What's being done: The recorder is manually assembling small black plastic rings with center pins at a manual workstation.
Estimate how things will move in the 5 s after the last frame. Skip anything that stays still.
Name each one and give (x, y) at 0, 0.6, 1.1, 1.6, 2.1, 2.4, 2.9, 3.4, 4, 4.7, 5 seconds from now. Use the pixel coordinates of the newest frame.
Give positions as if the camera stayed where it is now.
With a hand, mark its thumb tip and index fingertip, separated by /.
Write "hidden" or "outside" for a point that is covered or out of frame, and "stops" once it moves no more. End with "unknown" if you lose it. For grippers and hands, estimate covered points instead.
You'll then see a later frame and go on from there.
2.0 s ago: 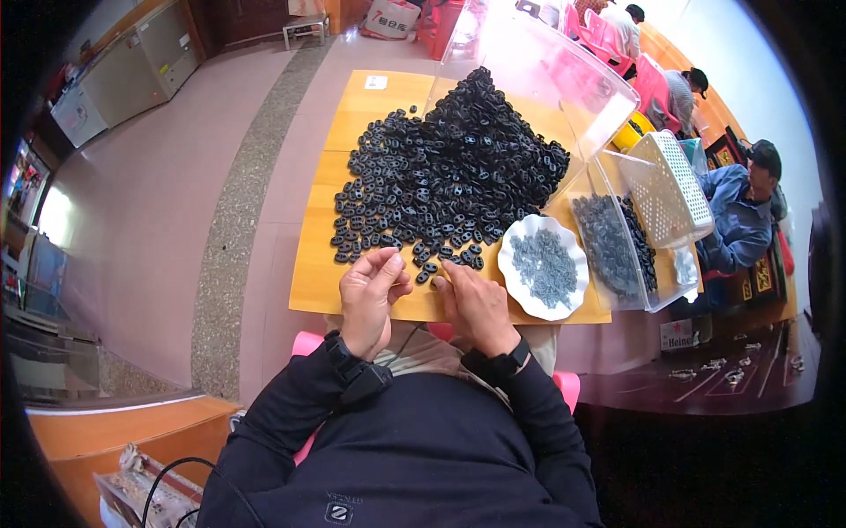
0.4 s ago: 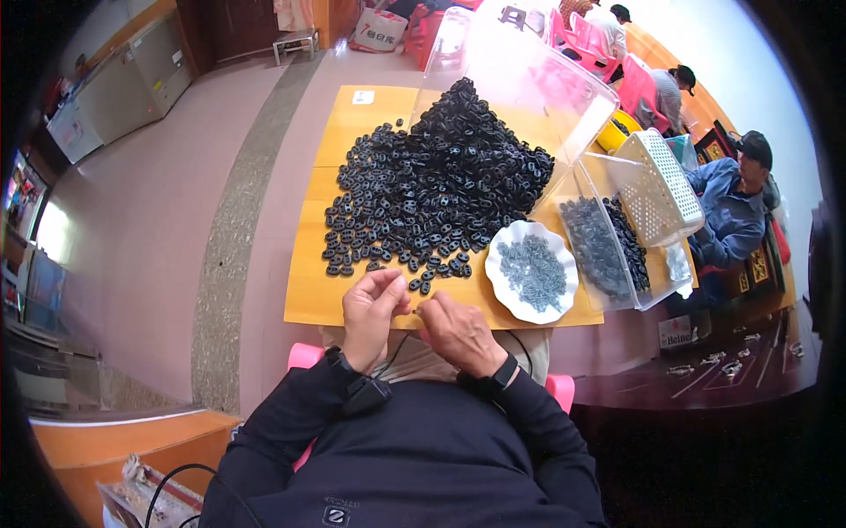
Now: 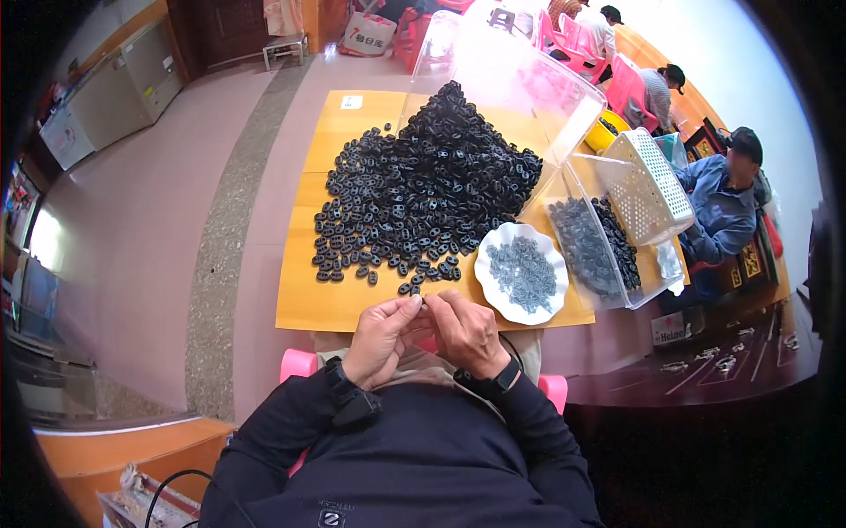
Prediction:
tiny metal spring: hidden hidden hidden (514, 268) (443, 312) (437, 312) stops
right hand: (432, 314)/(433, 297) (507, 284)/(511, 273) (510, 276)/(513, 278) (518, 276)/(519, 268) (452, 309)/(449, 306) (445, 311)/(439, 307) stops

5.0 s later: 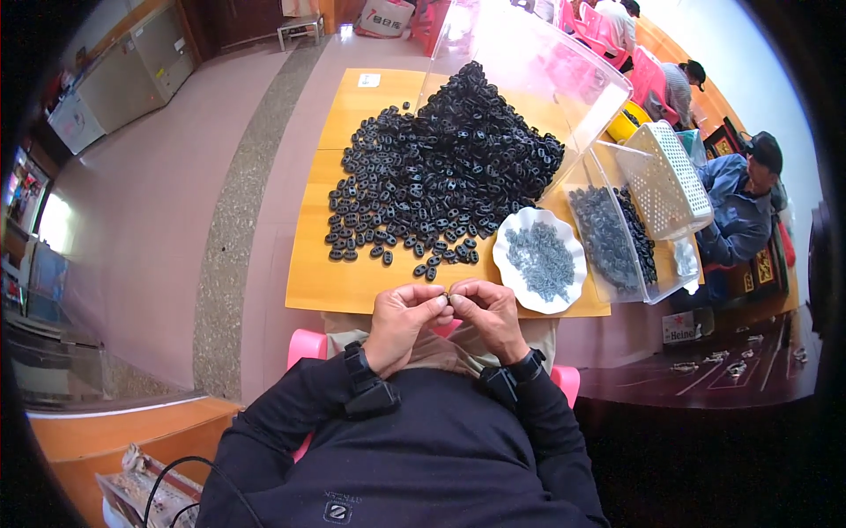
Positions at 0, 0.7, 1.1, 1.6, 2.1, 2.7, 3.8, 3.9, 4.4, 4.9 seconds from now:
small black plastic center pin: (447, 297) (405, 263) (417, 269) (429, 273) (431, 279) (432, 279) (436, 284) (436, 284) (438, 286) (442, 287)
black oval plastic ring: (434, 261) (433, 261) (449, 265) (448, 284) stops
left hand: (441, 298)/(444, 291) (399, 266)/(400, 258) (410, 274)/(411, 266) (423, 284)/(424, 273) (434, 290)/(431, 273) (431, 288)/(430, 274) (433, 290)/(433, 278) (433, 289)/(434, 278) stops
right hand: (457, 298)/(453, 295) (450, 277)/(441, 261) (458, 271)/(453, 257) (458, 285)/(449, 273) (452, 296)/(443, 278) (451, 296)/(441, 278) (460, 288)/(455, 270) (460, 288)/(454, 271) stops

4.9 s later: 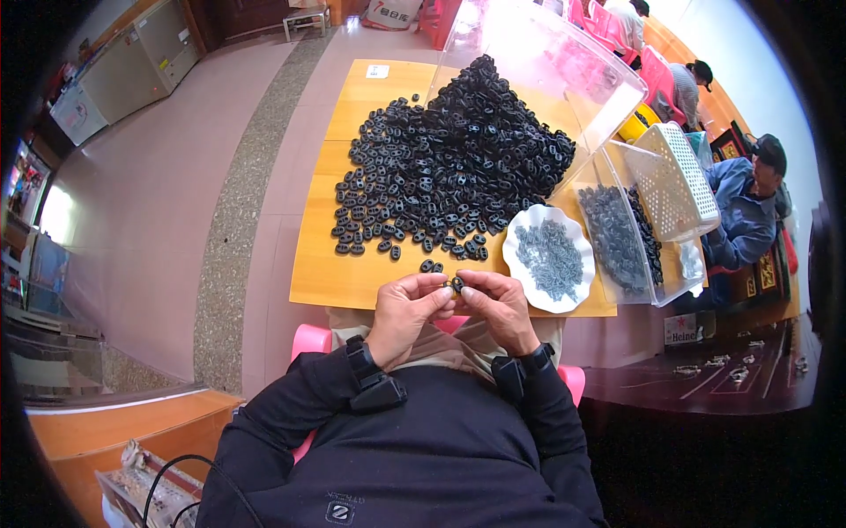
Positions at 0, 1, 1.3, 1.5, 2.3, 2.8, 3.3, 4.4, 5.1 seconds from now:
small black plastic center pin: (451, 284) (456, 289) (460, 294) (462, 296) hidden hidden hidden hidden hidden
small black plastic center pin: hidden hidden hidden hidden hidden (473, 255) (458, 271) (463, 301) (456, 294)
left hand: (446, 290)/(448, 279) (446, 292)/(451, 286) (448, 295)/(452, 290) (451, 296)/(455, 291) (448, 288)/(452, 286) (433, 280)/(437, 274) (429, 277)/(433, 271) (454, 300)/(459, 299) (452, 301)/(456, 289)
right hand: (468, 290)/(459, 273) (468, 295)/(459, 278) (469, 300)/(460, 283) (469, 302)/(462, 285) (647, 240)/(658, 229) (479, 274)/(478, 259) (464, 286)/(467, 275) (471, 306)/(470, 295) (541, 268)/(544, 270)

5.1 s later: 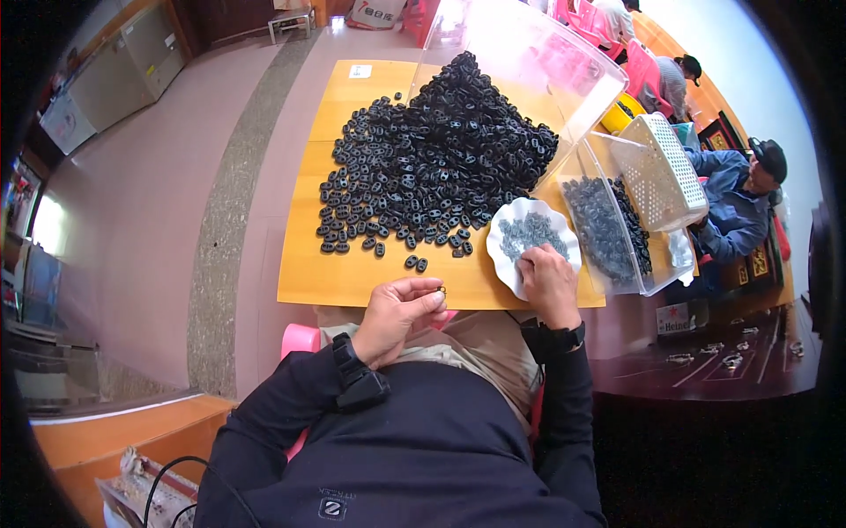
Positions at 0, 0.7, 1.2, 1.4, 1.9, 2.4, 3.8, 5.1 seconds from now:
tiny metal spring: hidden (530, 249) (461, 285) (449, 289) (450, 292) (449, 292) (448, 288) hidden
small black plastic center pin: (457, 253) (457, 253) (457, 253) (457, 253) (457, 253) (457, 253) (457, 253) (448, 272)
left hand: (437, 296)/(441, 284) (437, 294)/(438, 286) (438, 294)/(440, 288) (437, 296)/(439, 288) (439, 296)/(442, 289) (436, 296)/(440, 289) (437, 292)/(439, 285) (422, 283)/(422, 275)
right hand: (526, 261)/(529, 263) (533, 253)/(534, 251) (467, 287)/(463, 285) (457, 293)/(452, 289) (458, 291)/(453, 289) (457, 294)/(451, 291) (463, 289)/(452, 285) (456, 278)/(459, 273)

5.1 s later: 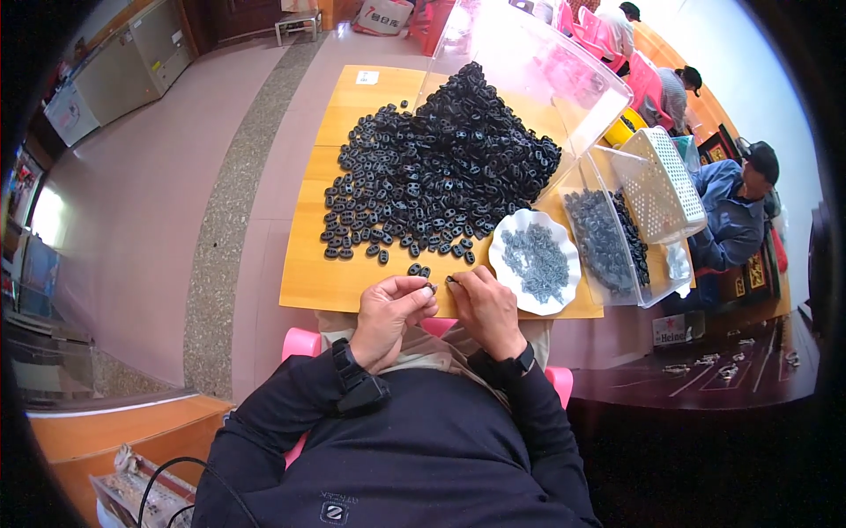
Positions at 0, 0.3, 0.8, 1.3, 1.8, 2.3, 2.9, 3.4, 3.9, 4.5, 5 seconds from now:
small black plastic center pin: (431, 288) (431, 288) (432, 288) (432, 288) (438, 291) (440, 290) (440, 293) (443, 299) stops
black oval plastic ring: (469, 257) (468, 256) (463, 283) (467, 295) (455, 296) (449, 300) (449, 302) (457, 292) (457, 294) (452, 298) (451, 299)
left hand: (424, 290)/(425, 283) (424, 290)/(425, 283) (424, 290)/(424, 283) (425, 291)/(425, 284) (431, 295)/(433, 286) (439, 301)/(439, 285) (440, 302)/(440, 289) (442, 305)/(442, 292) (441, 303)/(441, 295) stops
right hand: (457, 287)/(460, 282) (461, 277)/(469, 261) (465, 290)/(469, 282) (471, 300)/(474, 291) (464, 301)/(458, 292) (461, 305)/(454, 292) (462, 306)/(454, 294) (468, 300)/(464, 286) (467, 301)/(461, 288) (463, 305)/(456, 292) (463, 306)/(455, 293)

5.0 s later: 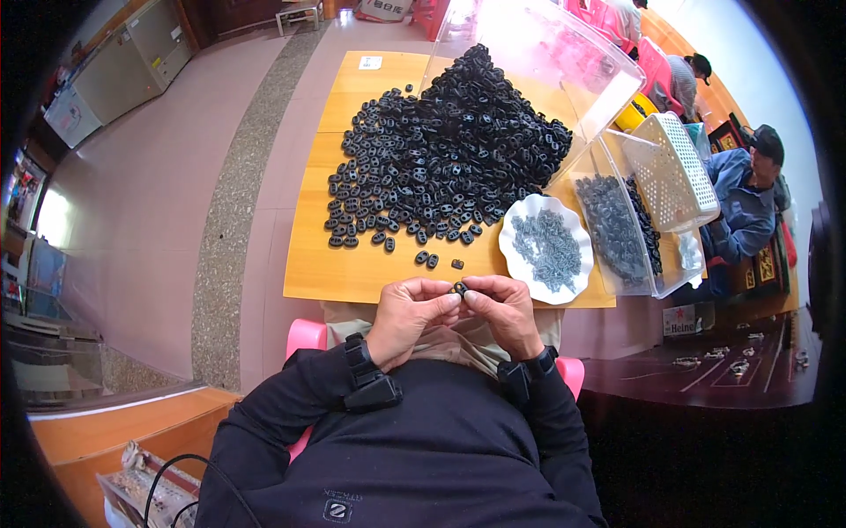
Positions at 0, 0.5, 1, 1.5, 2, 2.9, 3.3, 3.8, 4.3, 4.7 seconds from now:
small black plastic center pin: (456, 289) (459, 297) (464, 302) (573, 232) (573, 232) (565, 234) hidden hidden hidden hidden
black oval plastic ring: (460, 288) (460, 297) (464, 302) (573, 232) (573, 232) (565, 234) hidden hidden hidden hidden
left hand: (452, 295)/(454, 289) (454, 303)/(455, 295) (463, 310)/(465, 302) (452, 292)/(452, 282) (449, 291)/(450, 284) (444, 293)/(446, 285) (442, 292)/(443, 284) (440, 290)/(442, 284) (445, 288)/(446, 281) (438, 283)/(439, 276)
right hand: (472, 295)/(464, 281) (473, 299)/(464, 291) (476, 308)/(467, 298) (639, 240)/(639, 232) (588, 241)/(584, 235) (569, 239)/(569, 232) (568, 232)/(574, 231) (576, 235)/(578, 229) (662, 216)/(671, 210) (464, 273)/(467, 263)

